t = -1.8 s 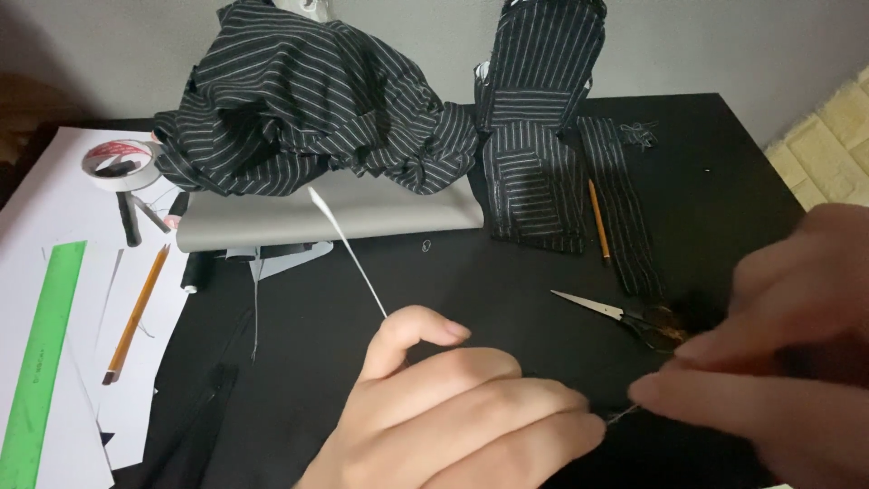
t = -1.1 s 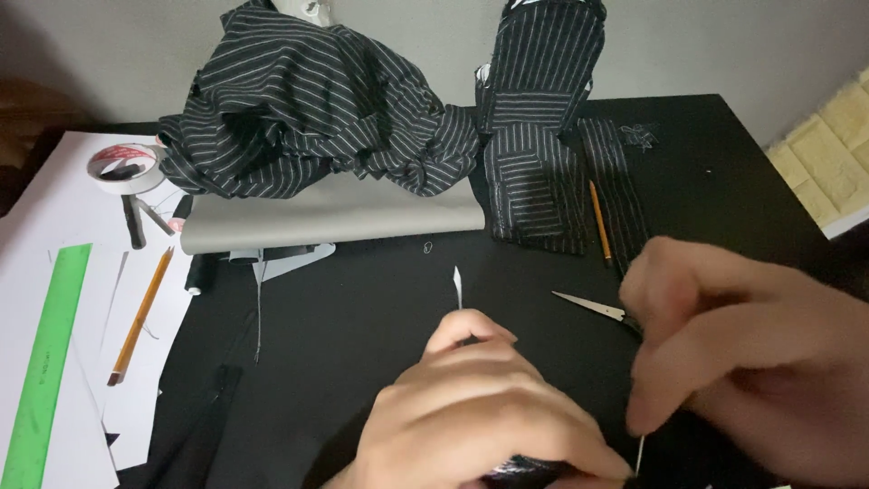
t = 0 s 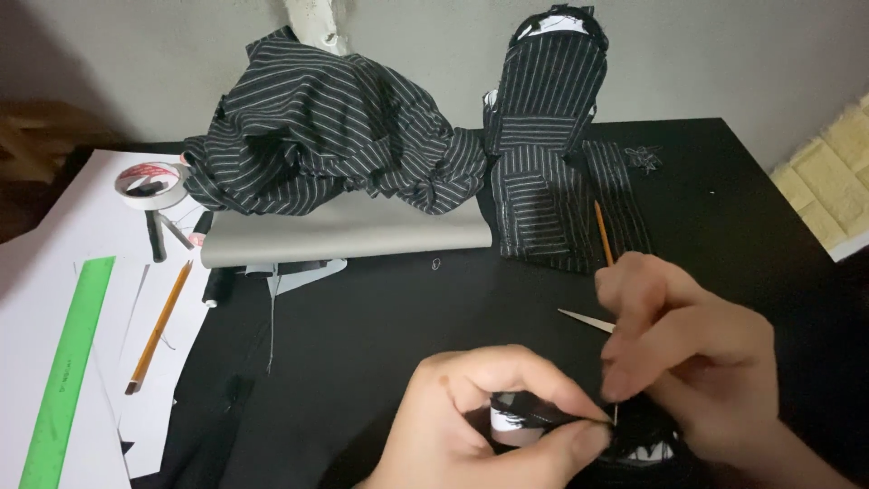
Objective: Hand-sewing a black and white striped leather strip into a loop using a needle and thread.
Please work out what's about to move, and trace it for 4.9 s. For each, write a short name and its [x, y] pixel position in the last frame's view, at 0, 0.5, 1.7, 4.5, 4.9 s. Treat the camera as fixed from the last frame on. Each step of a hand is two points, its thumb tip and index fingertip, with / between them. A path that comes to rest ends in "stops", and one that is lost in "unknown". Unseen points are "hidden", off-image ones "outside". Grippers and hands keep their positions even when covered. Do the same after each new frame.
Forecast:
black and white striped strip: [584, 424] [593, 416] [593, 405] [339, 294] [343, 288]
sewing needle with thread: [615, 412] [609, 403] hidden [628, 475] [613, 449]
left hand: [607, 431]/[593, 426] [602, 417]/[593, 422] [587, 392]/[583, 397] [477, 356]/[534, 395] [499, 378]/[546, 394]
right hand: [615, 362]/[611, 398] [606, 356]/[604, 389] [601, 376]/[593, 378] [692, 477]/[635, 436] outside/[606, 435]

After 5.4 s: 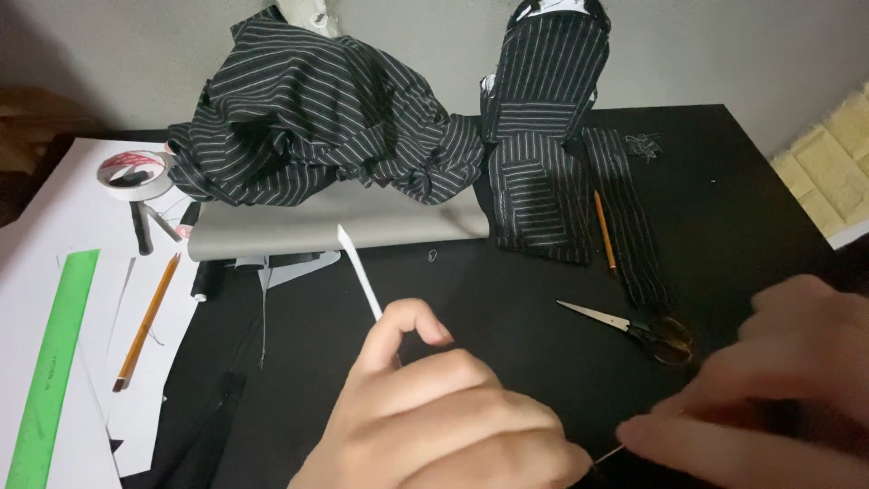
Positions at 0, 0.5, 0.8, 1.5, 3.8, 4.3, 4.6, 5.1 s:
black and white striped strip: [367, 288] [519, 475] [544, 454] [566, 373] [461, 313] [502, 322] [487, 302] [456, 277]
sewing needle with thread: [625, 464] [629, 477] hidden hidden hidden hidden hidden [580, 264]
left hand: [536, 421]/[581, 464] outside [613, 454]/[584, 458] [560, 373]/[552, 375] [450, 313]/[451, 316] [492, 327]/[493, 322] [479, 302]/[478, 297] [445, 279]/[445, 267]

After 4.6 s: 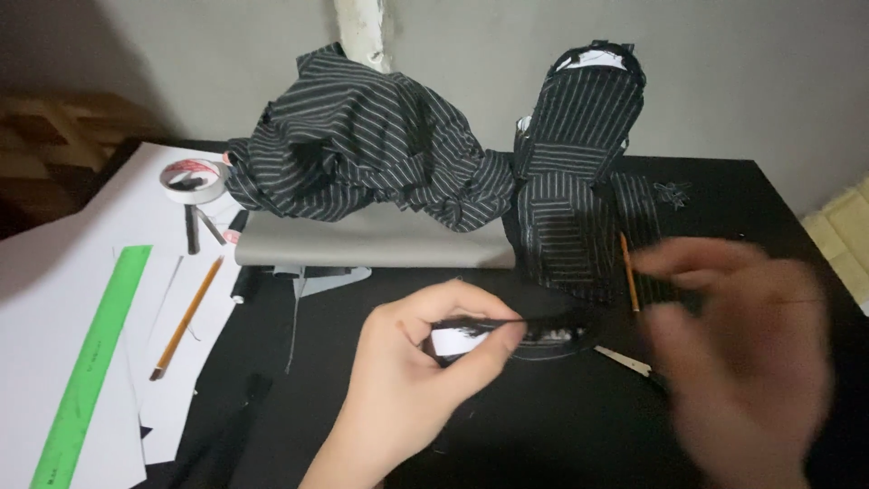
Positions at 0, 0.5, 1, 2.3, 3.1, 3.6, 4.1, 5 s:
black and white striped strip: [527, 331] [498, 305] [525, 332] [589, 323] [592, 377] [579, 383] [598, 414] [631, 409]
sewing needle with thread: hidden [608, 305] [541, 344] [549, 315] hidden hidden hidden [658, 429]
left hand: [519, 330]/[519, 326] [488, 307]/[488, 296] [513, 334]/[519, 323] [548, 362]/[567, 347] [578, 375]/[580, 380] [570, 387]/[568, 379] [591, 410]/[586, 408] [570, 397]/[606, 418]
right hand: [647, 319]/[684, 307] [623, 325]/[611, 299] [567, 369]/[543, 366] [580, 357]/[567, 377] outside unknown

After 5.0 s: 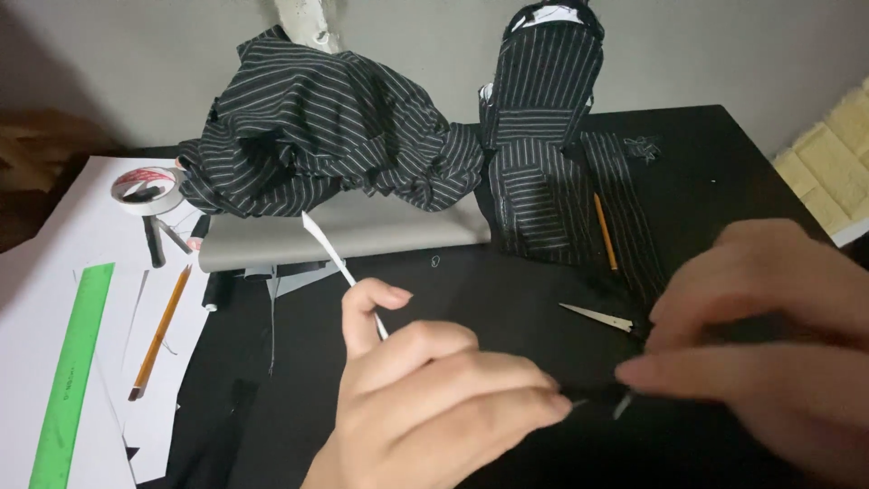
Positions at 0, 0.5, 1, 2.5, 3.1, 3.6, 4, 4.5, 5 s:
black and white striped strip: [584, 394] [582, 416] [545, 448] [593, 419] [590, 403] [547, 382] [542, 407] [496, 361] [506, 370]
sewing needle with thread: [622, 405] [606, 417] [608, 433] hidden hidden hidden hidden hidden hidden
left hand: [515, 392]/[564, 403] [488, 395]/[571, 428] [551, 410]/[571, 426] [588, 416]/[573, 402] [579, 391]/[566, 393] [537, 372]/[526, 375] [538, 391]/[529, 398] [476, 336]/[473, 341] [494, 346]/[489, 352]
right hand: [652, 398]/[607, 372] [637, 442]/[603, 389] [639, 473]/[595, 404] [584, 383]/[588, 398] [574, 371]/[596, 384] [644, 385]/[615, 385] [613, 349]/[616, 374] [600, 428]/[553, 421] [558, 315]/[522, 330]

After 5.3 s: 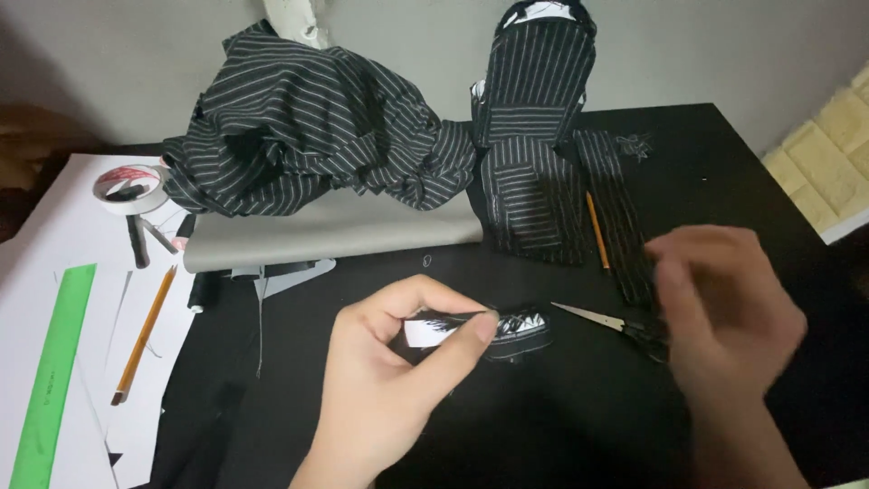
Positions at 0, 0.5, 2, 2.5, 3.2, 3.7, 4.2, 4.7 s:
black and white striped strip: [500, 329] [524, 337] [502, 321] [486, 315] [523, 357] [510, 333] [514, 338] [515, 342]
left hand: [492, 320]/[490, 328] [519, 338]/[511, 342] [499, 322]/[493, 322] [479, 320]/[478, 320] [514, 357]/[508, 346] [503, 331]/[501, 329] [508, 337]/[501, 339] [511, 338]/[504, 341]
right hand: [642, 276]/[643, 260] [547, 328]/[538, 327] [811, 239]/[794, 269] unknown

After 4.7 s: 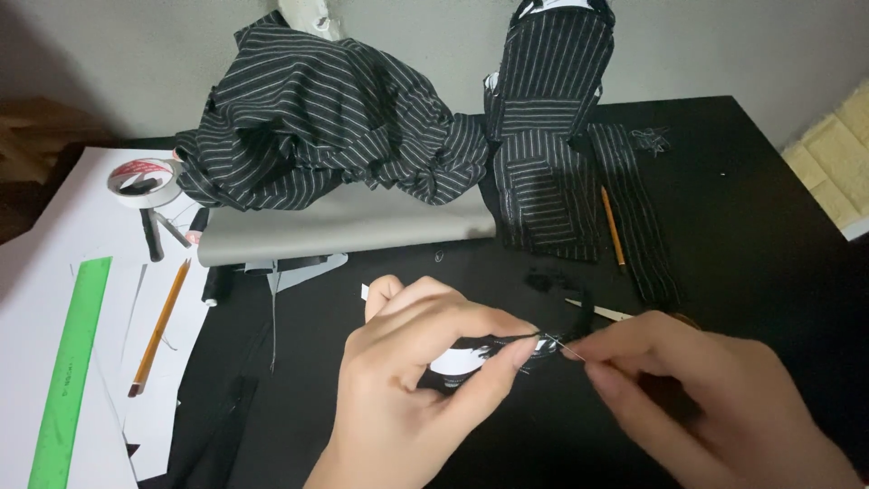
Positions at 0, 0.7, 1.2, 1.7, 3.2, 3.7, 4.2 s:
black and white striped strip: [538, 346] [553, 315] [553, 301] [552, 293] [573, 383] [574, 384] [604, 381]
sewing needle with thread: [570, 349] [551, 329] [547, 322] [557, 317] hidden hidden hidden
left hand: [533, 342]/[526, 345] [524, 330]/[530, 333] [512, 330]/[528, 325] [518, 324]/[538, 312] [568, 374]/[562, 368] [568, 376]/[563, 367] [592, 377]/[591, 372]
right hand: [596, 384]/[568, 355] [580, 361]/[564, 342] [563, 347]/[546, 337] [572, 351]/[559, 327] outside unknown

